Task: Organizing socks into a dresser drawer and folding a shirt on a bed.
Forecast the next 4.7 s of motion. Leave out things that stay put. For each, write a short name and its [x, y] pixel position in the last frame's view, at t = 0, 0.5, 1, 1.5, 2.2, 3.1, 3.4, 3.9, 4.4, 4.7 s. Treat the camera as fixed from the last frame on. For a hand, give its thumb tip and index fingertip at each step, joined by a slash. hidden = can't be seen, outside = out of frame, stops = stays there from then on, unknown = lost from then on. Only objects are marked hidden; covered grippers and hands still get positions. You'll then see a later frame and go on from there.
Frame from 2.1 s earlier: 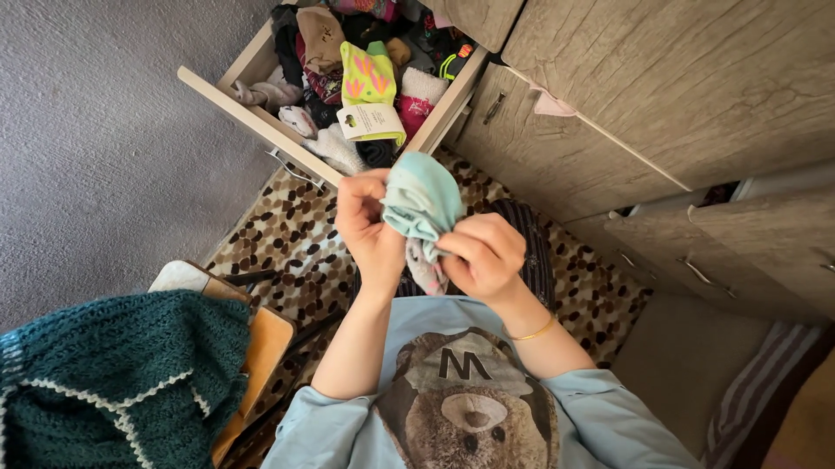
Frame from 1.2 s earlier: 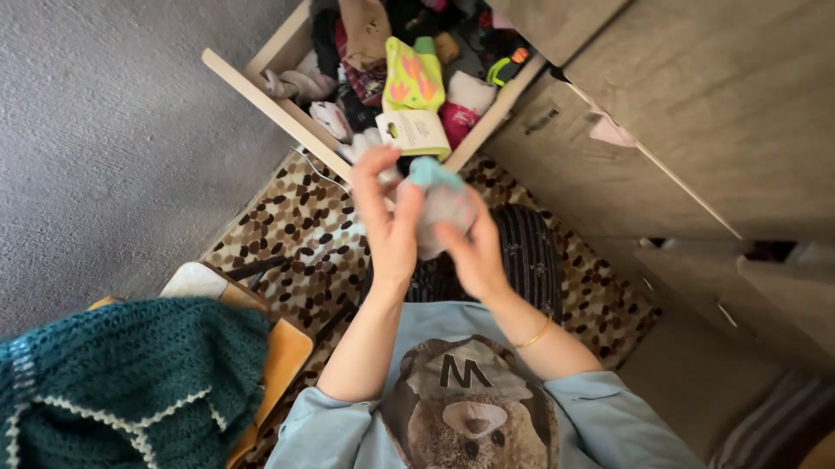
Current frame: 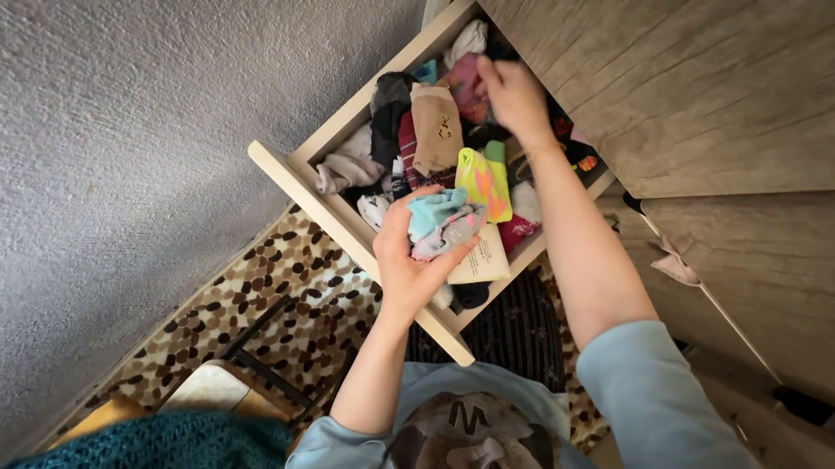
teal and gray pink-dotted sock bundle: [445, 223] [453, 229] [430, 301] [419, 250] [413, 241] [420, 239] [421, 243] [409, 228] [511, 384] [591, 393]
cream white socks: [466, 42] [475, 50] [482, 179] [408, 194] [397, 184] [401, 183] [407, 189] [403, 174] [499, 327] [473, 306]
rolled off-white socks: hidden hidden hidden hidden hidden hidden [523, 86] [571, 222] [619, 436] [580, 466]
rolled pink patterned socks: [467, 86] [482, 90] [482, 90] [482, 90] [471, 116] [467, 93] stops
left hand: [474, 240]/[435, 191] [482, 241]/[441, 196] [425, 316]/[423, 216] [429, 266]/[409, 205] [417, 261]/[406, 199] [423, 257]/[393, 178] [428, 259]/[411, 191] [411, 241]/[401, 187] [527, 421]/[497, 322] [574, 439]/[566, 351]
right hand: [479, 60]/[481, 86] [480, 59]/[483, 46] [488, 223]/[512, 210] [464, 111]/[476, 74] [485, 165]/[472, 131] [525, 89]/[533, 75] [523, 106]/[531, 97] [566, 239]/[580, 195] [619, 463]/[637, 404] outside/[619, 448]

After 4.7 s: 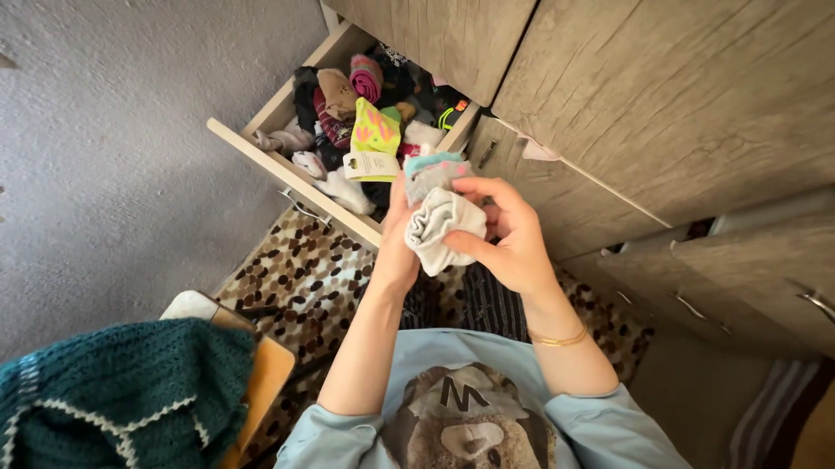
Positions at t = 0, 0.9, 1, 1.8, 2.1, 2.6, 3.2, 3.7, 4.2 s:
teal and gray pink-dotted sock bundle: [437, 176] [371, 176] [331, 156] [350, 152] [344, 148] [344, 151] [339, 150] stops
cream white socks: [341, 131] [316, 139] [313, 140] [324, 136] [317, 132] [319, 134] [311, 133] [313, 134] [306, 136]
rolled off-white socks: [444, 229] [370, 212] [343, 186] [360, 178] [354, 175] [356, 177] [350, 179] stops
light gray socks with pink bow: hidden hidden hidden hidden hidden hidden hidden [469, 107] [416, 85]
left hand: [427, 201]/[420, 161] [391, 216]/[371, 172] [364, 186]/[325, 151] [379, 173]/[333, 143] [376, 171]/[326, 140] [378, 172]/[325, 141] [367, 175]/[305, 141] [370, 177]/[317, 141] [365, 177]/[310, 141]
right hand: [448, 241]/[453, 192] [424, 215]/[426, 200] [415, 172]/[428, 146] [381, 97]/[388, 81] [403, 99]/[454, 78] [387, 100]/[412, 70] [441, 103]/[444, 102] [460, 145]/[467, 113] [418, 108]/[424, 80]

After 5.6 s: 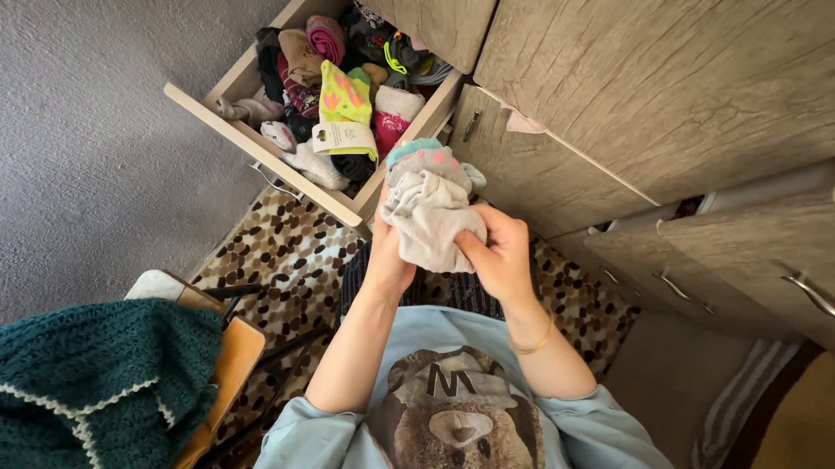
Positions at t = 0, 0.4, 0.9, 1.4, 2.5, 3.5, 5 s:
teal and gray pink-dotted sock bundle: [428, 167] [396, 197] [326, 189] [258, 127] [254, 124] [241, 116] [230, 118]
rolled off-white socks: [420, 191] [393, 222] [316, 208] [267, 141] [256, 142] [240, 133] [225, 137]
light gray socks with pink bow: [440, 237] [411, 255] [332, 231] [283, 165] [268, 170] [252, 163] [233, 165]
neon yellow socks with tag: [344, 109] [344, 109] [344, 109] [344, 109] [396, 48] [370, 21] [370, 21]
fluffy white socks: [317, 165] [317, 165] [317, 165] [317, 165] [317, 165] [351, 107] outside
light blue sock: hidden hidden hidden hidden hidden [334, 140] [344, 114]
left hand: [418, 198]/[412, 160] [380, 244]/[385, 190] [344, 237]/[332, 193] [299, 159]/[280, 147] [279, 169]/[271, 153] [254, 162]/[261, 144] [232, 164]/[238, 138]
right hand: [453, 233]/[453, 217] [429, 243]/[441, 234] [349, 246]/[363, 217] [345, 181]/[350, 165] [401, 94]/[390, 59] [380, 108]/[376, 92] [349, 136]/[354, 115]

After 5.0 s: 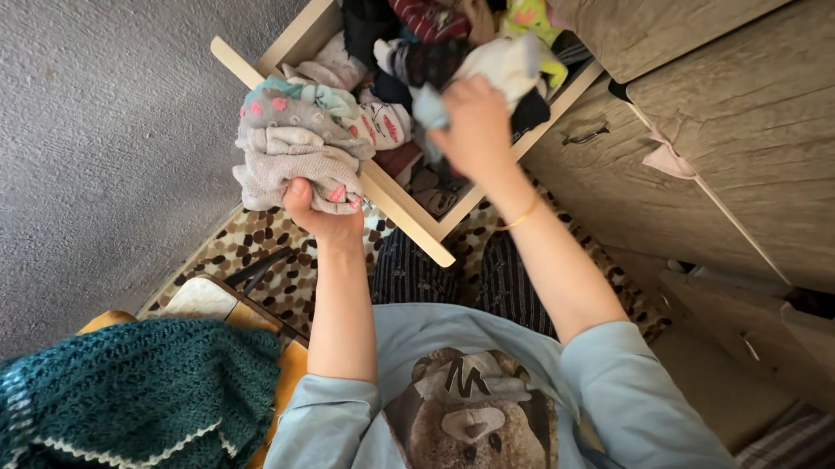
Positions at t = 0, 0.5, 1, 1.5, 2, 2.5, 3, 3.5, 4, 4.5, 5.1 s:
teal and gray pink-dotted sock bundle: [298, 115] [304, 116] [300, 116] [302, 117] [302, 117] [302, 116] [302, 112] [383, 116] [420, 197] [340, 192] [331, 194]
light gray socks with pink bow: [298, 179] [301, 177] [302, 178] [304, 181] [304, 183] [304, 181] [304, 175] [383, 154] hidden hidden hidden
plain light gray socks: hidden hidden hidden [435, 134] [435, 134] [441, 89] [467, 123] [463, 204] [415, 255] [336, 244] [330, 246]
fluffy white socks: [506, 65] [506, 65] [506, 65] [506, 65] [506, 65] [506, 65] [506, 65] [506, 65] [506, 65] [538, 49] [446, 150]
light blue sock: [431, 109] [462, 80] [488, 54] [488, 54] [488, 54] [488, 54] [488, 54] [488, 54] [488, 54] [472, 76] [399, 171]
magenta sock with white cuff: [482, 148] [482, 148] [474, 131] [469, 119] [486, 133] [501, 145] stops
black sock with lettering: [530, 112] [530, 112] [530, 112] [565, 76] [541, 97] [541, 97] [541, 97] [541, 97] [541, 97] [541, 97] hidden
left hand: [300, 183]/[302, 137] [299, 183]/[306, 139] [303, 185]/[310, 142] [304, 190]/[315, 155] [309, 190]/[317, 148] [306, 189]/[314, 141] [305, 184]/[315, 147] [418, 169]/[389, 127] [424, 276]/[413, 204] [346, 262]/[346, 221] [331, 262]/[338, 238]
right hand: [430, 134]/[440, 106] [472, 83]/[485, 47] [453, 160]/[460, 164] [475, 121]/[468, 123] [457, 141]/[440, 123] [451, 100]/[454, 103] [483, 103]/[457, 119] [486, 187]/[453, 166] [456, 263]/[474, 252] [488, 85]/[523, 49] [416, 185]/[404, 146]

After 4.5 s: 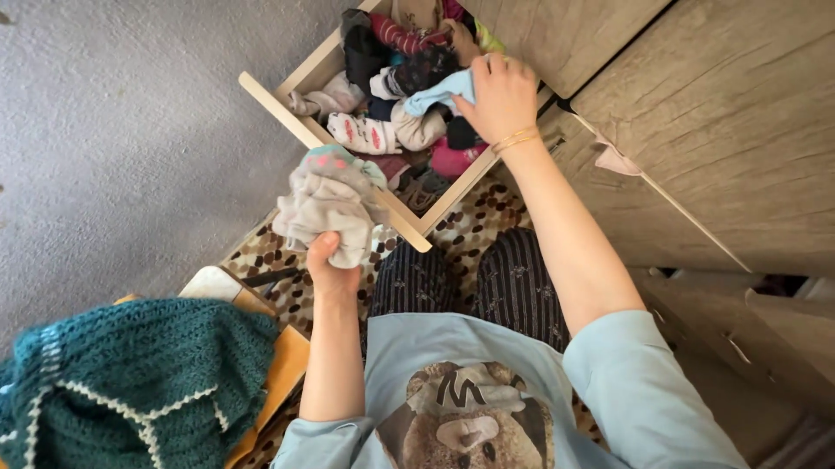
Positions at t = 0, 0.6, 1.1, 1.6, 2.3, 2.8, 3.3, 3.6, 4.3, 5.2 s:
teal and gray pink-dotted sock bundle: [333, 180] [326, 185] [354, 205] [392, 160] [418, 150] [420, 162] [459, 197] [481, 248] [527, 294] outside
wooden dresser drawer: [398, 102] [398, 102] [398, 102] [398, 102] [447, 57] stops
plain light gray socks: [326, 219] [322, 225] [354, 239] [384, 185] [400, 182] [398, 196] [449, 234] [471, 284] [518, 341] hidden
fluffy white socks: [493, 68] [418, 142] [406, 144] [451, 113] hidden hidden hidden hidden hidden hidden
light blue sock: [444, 91] [383, 166] [383, 166] [383, 166] [383, 166] hidden hidden hidden hidden hidden
left hand: [335, 237]/[338, 208] [323, 242]/[332, 225] [360, 248]/[358, 217] [389, 195]/[387, 149] [393, 186]/[405, 155] [392, 206]/[403, 175] [449, 250]/[448, 187] [477, 313]/[470, 220] [514, 366]/[519, 255] unknown
right hand: [456, 98]/[482, 68] [396, 173]/[386, 142] [412, 174]/[407, 124] [476, 222]/[465, 221] [488, 150]/[502, 125] [502, 124]/[528, 95] [459, 272]/[486, 173] [479, 314]/[495, 220] [511, 361]/[538, 266] unknown

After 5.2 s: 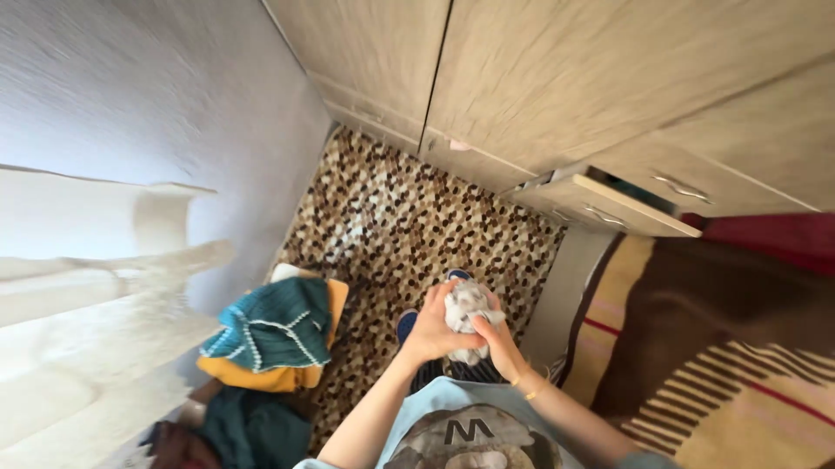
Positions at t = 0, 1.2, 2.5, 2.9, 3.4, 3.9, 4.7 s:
teal and gray pink-dotted sock bundle: [467, 302] outside outside outside outside hidden hidden
left hand: [479, 343]/[456, 279] outside outside outside outside outside outside
right hand: [475, 317]/[472, 286] outside outside outside outside outside outside

